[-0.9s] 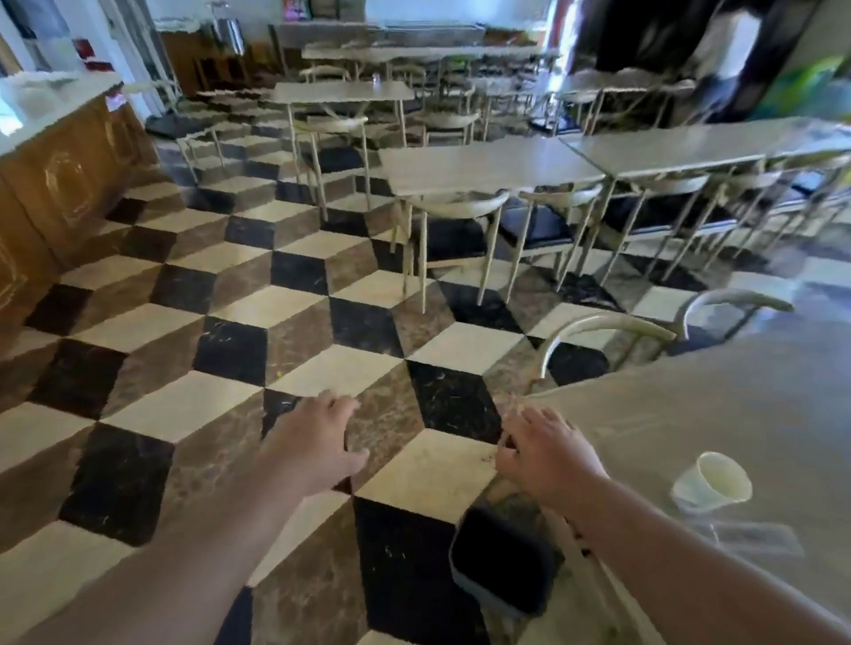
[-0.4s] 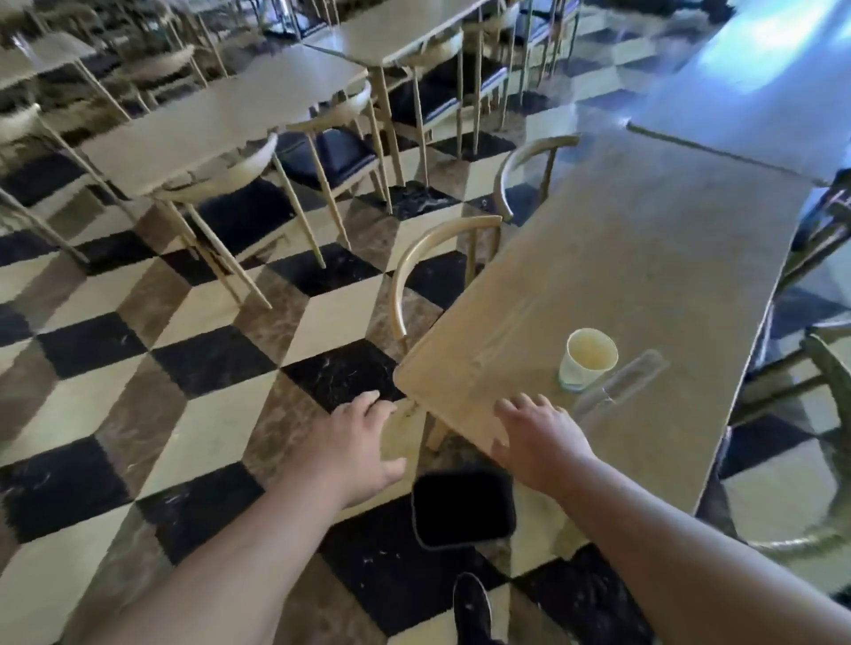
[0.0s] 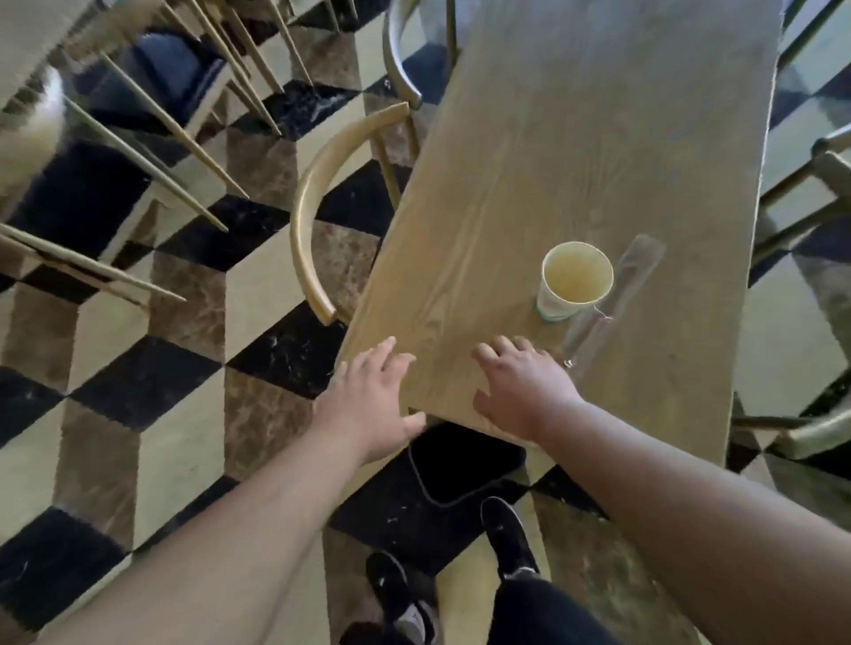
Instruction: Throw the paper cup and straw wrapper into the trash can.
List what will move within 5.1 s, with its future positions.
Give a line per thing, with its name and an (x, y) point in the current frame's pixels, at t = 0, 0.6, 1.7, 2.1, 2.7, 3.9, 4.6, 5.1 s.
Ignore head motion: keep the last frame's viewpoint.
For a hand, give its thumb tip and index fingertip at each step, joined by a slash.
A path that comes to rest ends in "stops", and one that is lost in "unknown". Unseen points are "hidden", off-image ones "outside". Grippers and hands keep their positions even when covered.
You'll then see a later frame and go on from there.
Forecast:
white paper cup: (573, 281) (573, 281) (573, 281) (576, 275) (478, 381) hidden (440, 432) (440, 432)
clear plastic straw wrapper: (610, 305) (610, 305) (610, 305) (610, 305) (610, 305) (610, 305) (565, 279) (426, 416)
left hand: (428, 407)/(409, 347) (450, 340)/(452, 298) stops
right hand: (477, 394)/(480, 358) (474, 342)/(493, 306) (486, 343)/(497, 335) (525, 298)/(595, 281) (453, 403)/(499, 371) (432, 425)/(439, 431) (558, 324)/(570, 290) (447, 437)/(448, 438)

